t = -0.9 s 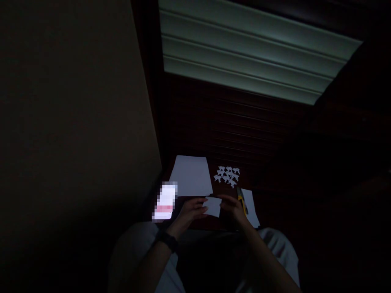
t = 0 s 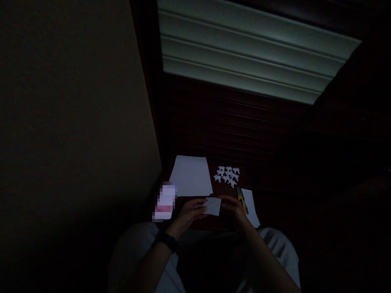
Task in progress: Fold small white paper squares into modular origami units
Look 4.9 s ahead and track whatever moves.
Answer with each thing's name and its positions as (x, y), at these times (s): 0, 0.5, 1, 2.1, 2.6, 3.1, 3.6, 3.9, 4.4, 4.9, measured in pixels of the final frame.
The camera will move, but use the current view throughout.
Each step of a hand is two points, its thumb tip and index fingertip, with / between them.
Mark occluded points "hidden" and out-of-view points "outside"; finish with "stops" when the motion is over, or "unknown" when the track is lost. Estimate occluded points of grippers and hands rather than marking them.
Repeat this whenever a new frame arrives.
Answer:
small white folding paper: (212, 207) (213, 209) (215, 210) (216, 209) (216, 207) (217, 180) (218, 180) (217, 182) (218, 179) (215, 181)
left hand: (206, 208)/(207, 201) (208, 208)/(209, 201) (189, 195)/(181, 188) (213, 205)/(212, 207) (216, 199)/(216, 202) (217, 174)/(219, 176) (215, 172)/(216, 173) (216, 174)/(215, 176) (214, 172)/(215, 172) (213, 172)/(211, 172)
right hand: (224, 205)/(221, 198) (221, 206)/(220, 200) (223, 207)/(222, 203) (224, 206)/(222, 205) (224, 203)/(221, 204) (222, 178)/(220, 181) (224, 174)/(220, 173) (223, 176)/(220, 178) (223, 176)/(221, 174) (224, 177)/(219, 175)

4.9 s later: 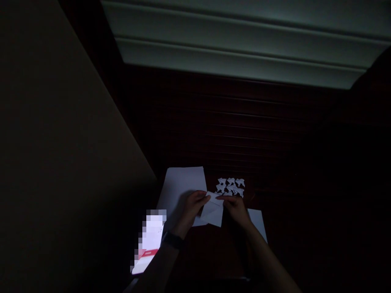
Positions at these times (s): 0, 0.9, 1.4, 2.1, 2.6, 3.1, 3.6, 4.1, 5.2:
small white folding paper: (213, 209) (210, 211) (213, 199) (213, 196) (212, 196) (213, 194) (215, 195) (217, 199) (217, 199)
right hand: (225, 202)/(218, 198) (218, 203)/(216, 192) (223, 197)/(222, 190) (223, 197)/(222, 190) (224, 195)/(223, 191) (225, 195)/(224, 191) (223, 196)/(222, 192) (223, 197)/(222, 195) (222, 200)/(222, 196)

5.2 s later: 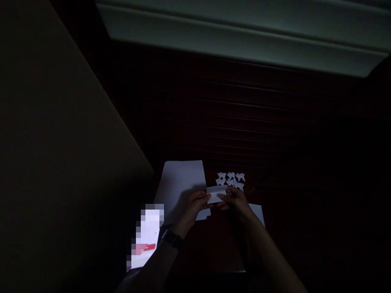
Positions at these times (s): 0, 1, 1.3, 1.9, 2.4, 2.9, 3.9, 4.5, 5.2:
small white folding paper: (216, 195) (218, 198) stops
left hand: (211, 196)/(210, 197) (209, 198)/(212, 194) (210, 197)/(211, 193) (212, 198)/(214, 198) (211, 199)/(213, 199) (213, 200)/(216, 198) (215, 203)/(217, 199) stops
right hand: (222, 196)/(221, 191) (224, 198)/(221, 192) (223, 198)/(221, 192) (223, 197)/(220, 193) (222, 198)/(219, 192) (222, 198)/(220, 194) (221, 204)/(218, 192) stops

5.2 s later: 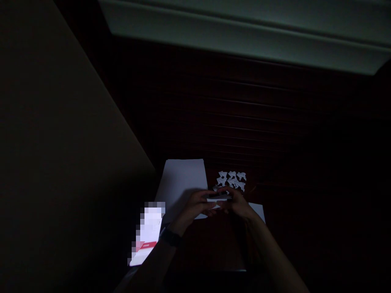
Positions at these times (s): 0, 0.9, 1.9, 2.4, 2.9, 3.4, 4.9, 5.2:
small white folding paper: (218, 199) (209, 193) (212, 217) (211, 209) (211, 213) (205, 218) (212, 213) (222, 217)
left hand: (217, 203)/(217, 193) (211, 193)/(212, 192) (215, 209)/(215, 205) (213, 197)/(214, 199) (214, 198)/(214, 199) (212, 194)/(211, 199) (211, 193)/(212, 194) (214, 199)/(216, 201)
right hand: (220, 204)/(220, 193) (224, 192)/(223, 191) (221, 205)/(222, 208) (221, 198)/(222, 204) (220, 198)/(221, 204) (218, 202)/(220, 210) (219, 198)/(223, 204) (222, 195)/(224, 204)

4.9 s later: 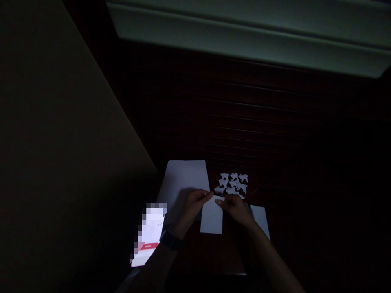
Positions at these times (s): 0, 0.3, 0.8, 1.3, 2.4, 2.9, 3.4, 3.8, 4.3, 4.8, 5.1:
small white folding paper: (212, 215) (222, 219) (231, 213) (220, 208) (214, 201) (216, 196) (216, 196) (214, 212) (212, 203) stops
left hand: (212, 194)/(212, 196) (214, 201)/(217, 203) (214, 201)/(216, 202) (215, 198)/(216, 204) (208, 193)/(209, 194) (211, 194)/(213, 196) (211, 193)/(213, 194) (217, 203)/(219, 197) (212, 194)/(213, 192) (213, 196)/(214, 191) (214, 197)/(214, 192)
right hand: (220, 200)/(223, 207) (223, 197)/(225, 206) (233, 191)/(235, 200) (224, 196)/(226, 200) (224, 209)/(217, 195) (221, 208)/(217, 207) (225, 202)/(224, 206) (220, 210)/(223, 210) (220, 200)/(219, 190) (219, 200)/(217, 194) (220, 200)/(217, 193)

